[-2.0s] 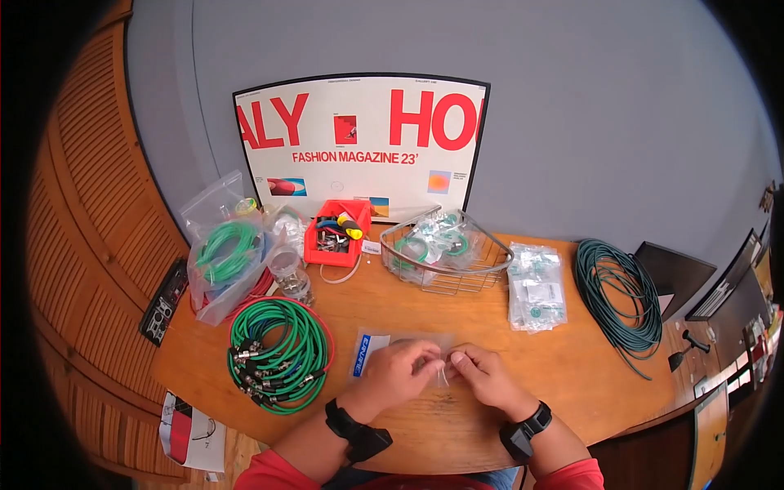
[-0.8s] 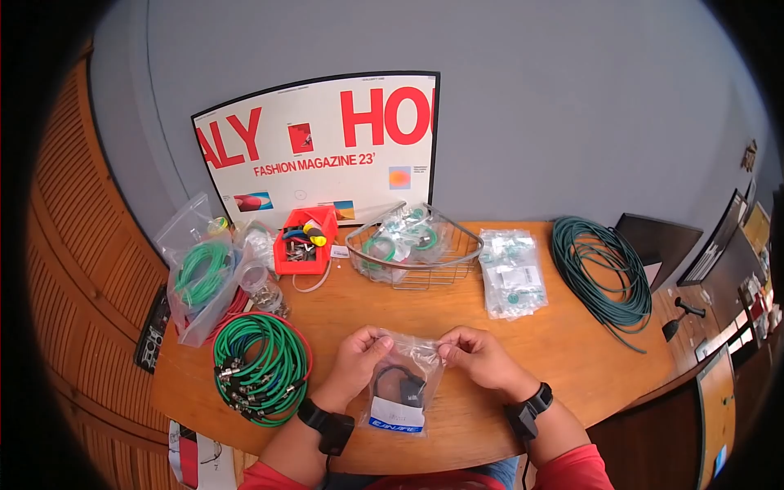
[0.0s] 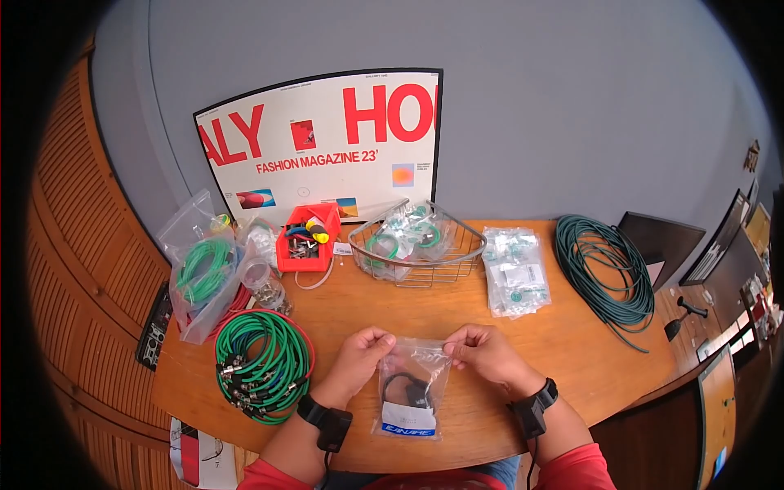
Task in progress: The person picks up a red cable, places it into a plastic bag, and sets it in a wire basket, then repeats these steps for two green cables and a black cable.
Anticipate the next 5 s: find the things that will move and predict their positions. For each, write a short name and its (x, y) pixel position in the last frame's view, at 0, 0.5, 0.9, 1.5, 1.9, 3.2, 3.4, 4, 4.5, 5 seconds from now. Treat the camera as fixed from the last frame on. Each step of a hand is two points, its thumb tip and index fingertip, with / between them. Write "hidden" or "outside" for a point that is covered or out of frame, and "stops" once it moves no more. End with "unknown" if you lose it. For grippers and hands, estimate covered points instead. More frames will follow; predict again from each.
blue-labeled plastic bag with black cable: (412, 387) (415, 384) (413, 382) (418, 384) (420, 387) (438, 358) (439, 351) (447, 309) (450, 222) (433, 229)
left hand: (389, 337)/(393, 342) (390, 337)/(385, 333) (392, 338)/(382, 326) (399, 343)/(390, 328) (405, 348)/(392, 327) (420, 361)/(417, 344) (417, 359)/(419, 354) stops
right hand: (446, 347)/(445, 348) (448, 345)/(448, 338) (441, 347)/(441, 339) (440, 349)/(442, 337) (434, 354)/(435, 340) (459, 330)/(466, 320) (471, 318)/(479, 304) (451, 329)/(452, 320) (452, 215)/(458, 212) (426, 258)/(428, 240)

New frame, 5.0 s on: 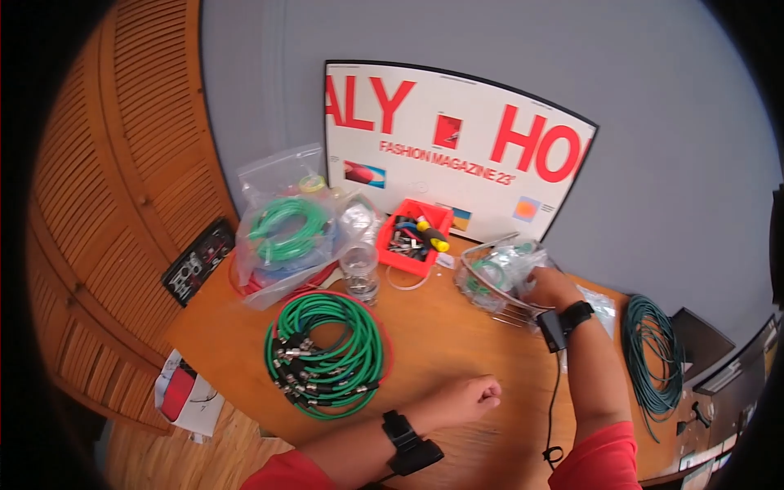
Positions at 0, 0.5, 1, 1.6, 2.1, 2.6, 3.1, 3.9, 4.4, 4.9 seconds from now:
blue-labeled plastic bag with black cable: (529, 269) (529, 286) (549, 307) stops
short red cable: (390, 345) (390, 345) (390, 345) (390, 345) (387, 342) (472, 371) (511, 303) (496, 395) (496, 385) (495, 393)
left hand: (497, 400)/(494, 391) (496, 402)/(493, 394) (499, 417)/(499, 402) (275, 316)/(266, 318) (267, 313)/(266, 318) (450, 373)/(455, 371) (422, 295)/(433, 293) (507, 384)/(505, 397) (507, 373)/(516, 389) (507, 371)/(513, 387)
right hand: (527, 299)/(531, 282) (535, 297)/(538, 293) (503, 397)/(505, 392) (508, 405)/(510, 399) (507, 403)/(508, 397) (508, 408)/(517, 382) (564, 376)/(562, 383) (551, 396)/(550, 393) (546, 381)/(543, 380) (527, 402)/(517, 407)

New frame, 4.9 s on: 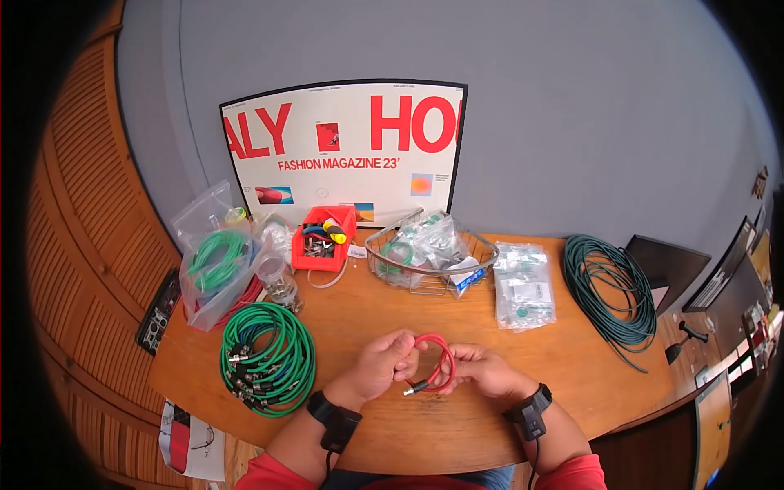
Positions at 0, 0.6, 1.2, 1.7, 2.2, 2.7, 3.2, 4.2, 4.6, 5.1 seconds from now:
short red cable: (430, 363) (438, 346) (422, 351) (420, 344) (430, 340) (438, 342) (437, 343) (425, 344) (426, 346) (411, 358)
left hand: (406, 333)/(423, 349) (410, 335)/(423, 343) (398, 328)/(416, 345) (392, 324)/(407, 336) (399, 326)/(415, 337) (413, 336)/(421, 345) (419, 344)/(424, 346) (420, 346)/(413, 336) (427, 355)/(422, 345) (403, 350)/(406, 333)
right hand: (445, 361)/(438, 369) (439, 352)/(436, 352) (445, 362)/(446, 331) (443, 367)/(442, 354) (439, 351)/(438, 346) (446, 352)/(446, 349) (450, 350)/(449, 348) (431, 356)/(435, 354) (442, 350)/(444, 345) (485, 320)/(488, 317)

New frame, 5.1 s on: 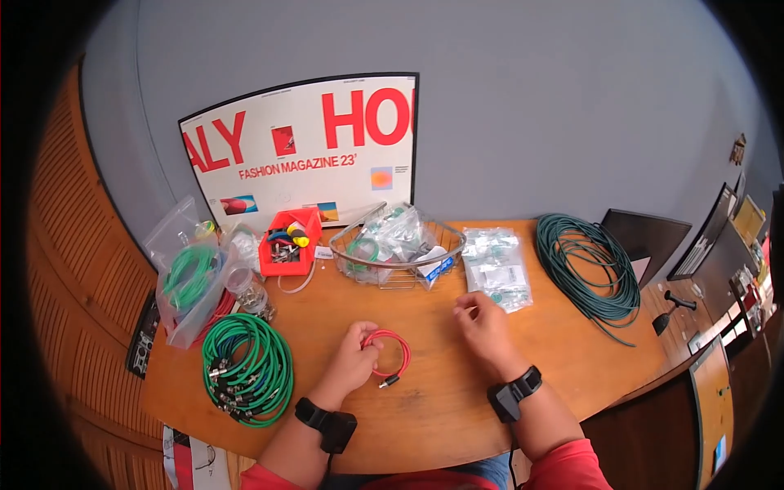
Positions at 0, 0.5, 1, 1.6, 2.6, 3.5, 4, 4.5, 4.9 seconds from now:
short red cable: (386, 355) (386, 349) (390, 341) (397, 355) (403, 370) stops
clear plastic bag with white barcode label: (500, 274) (500, 274) (500, 274) (500, 274) (512, 268) (398, 325) (362, 316) (385, 318) (389, 330)
left hand: (376, 347)/(377, 330) (376, 346)/(378, 321) (369, 329)/(371, 317) (375, 346)/(375, 339) (378, 340)/(375, 332) (372, 329)/(383, 318) (352, 318)/(354, 319) (400, 350)/(396, 347) (369, 327)/(378, 324)
right hand: (455, 310)/(459, 306) (409, 366)/(407, 349) (411, 359)/(402, 329) (508, 287)/(518, 279) (545, 268)/(546, 268) (446, 313)/(443, 316) (420, 341)/(432, 323) (410, 356)/(412, 340) (423, 340)/(421, 335)

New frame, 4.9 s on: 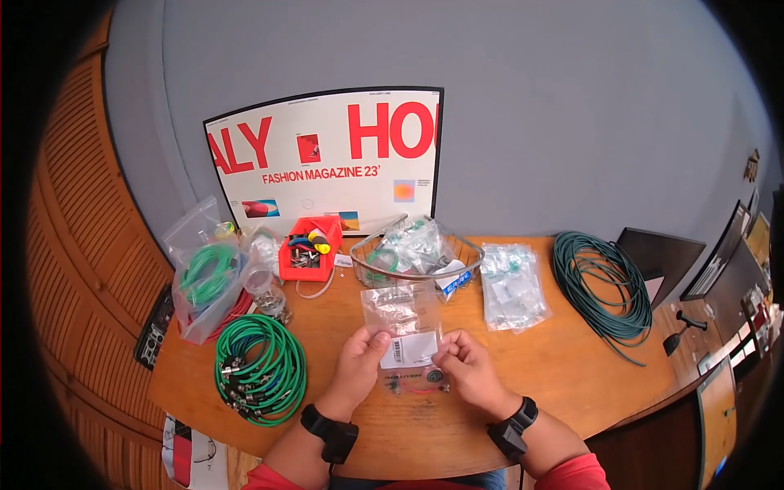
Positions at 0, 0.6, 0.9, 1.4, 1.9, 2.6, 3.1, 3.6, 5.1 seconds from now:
short red cable: (418, 381) (418, 381) (418, 381) (429, 383) (460, 339) (453, 336) (447, 353) (440, 351) (429, 353)
clear plastic bag with white barcode label: (405, 339) (409, 344) (392, 336) (384, 338) (378, 329) (402, 349) (401, 358) (399, 354) (414, 360)
left hand: (387, 335)/(395, 332) (390, 341)/(401, 336) (368, 328)/(380, 330) (363, 324)/(373, 326) (367, 327)/(369, 330) (384, 342)/(395, 340) (383, 335)/(397, 338) (382, 331)/(395, 330) (393, 339)/(407, 338)
right hand: (438, 351)/(437, 345) (436, 351)/(436, 342) (432, 359)/(439, 346) (443, 369)/(444, 359) (476, 330)/(479, 326) (474, 323)/(474, 320) (461, 336)/(457, 334) (456, 336)/(454, 337) (449, 344)/(452, 333)

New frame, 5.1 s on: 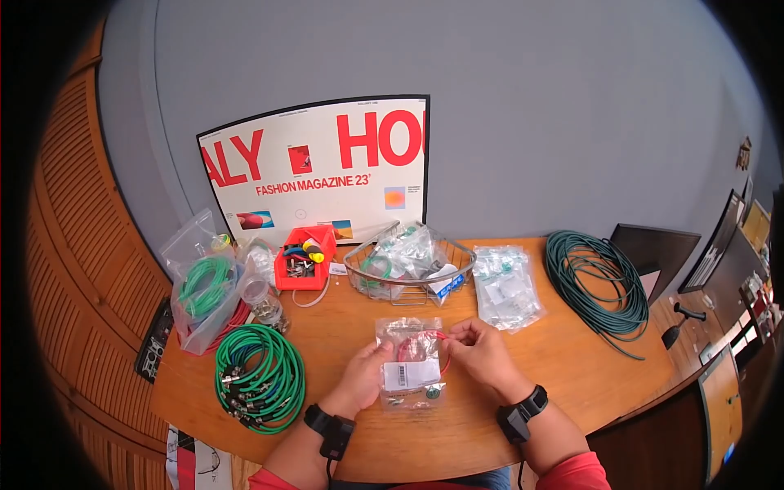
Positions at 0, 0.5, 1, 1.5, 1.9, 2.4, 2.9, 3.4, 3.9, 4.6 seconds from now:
short red cable: (424, 355) (407, 365) (422, 362) (421, 380) (414, 380) (404, 390) (392, 368) (397, 370) (391, 368) (404, 383)
clear plastic bag with white barcode label: (410, 364) (401, 374) (421, 376) (427, 391) (426, 391) (415, 395) (408, 369) (408, 369) (409, 360) (414, 379)
left hand: (388, 343)/(402, 342) (385, 339)/(399, 337) (390, 346)/(402, 348) (404, 356)/(415, 359) (400, 353)/(407, 359) (401, 352)/(407, 359) (372, 333)/(384, 339) (389, 344)/(393, 344) (379, 340)/(374, 339) (391, 349)/(389, 343)
right hand: (444, 346)/(446, 335) (429, 363)/(425, 348) (438, 345)/(435, 341) (433, 366)/(429, 355) (429, 361)/(425, 354) (425, 368)/(421, 366) (426, 355)/(425, 343) (427, 359)/(431, 363) (424, 361)/(428, 347) (428, 376)/(430, 372)

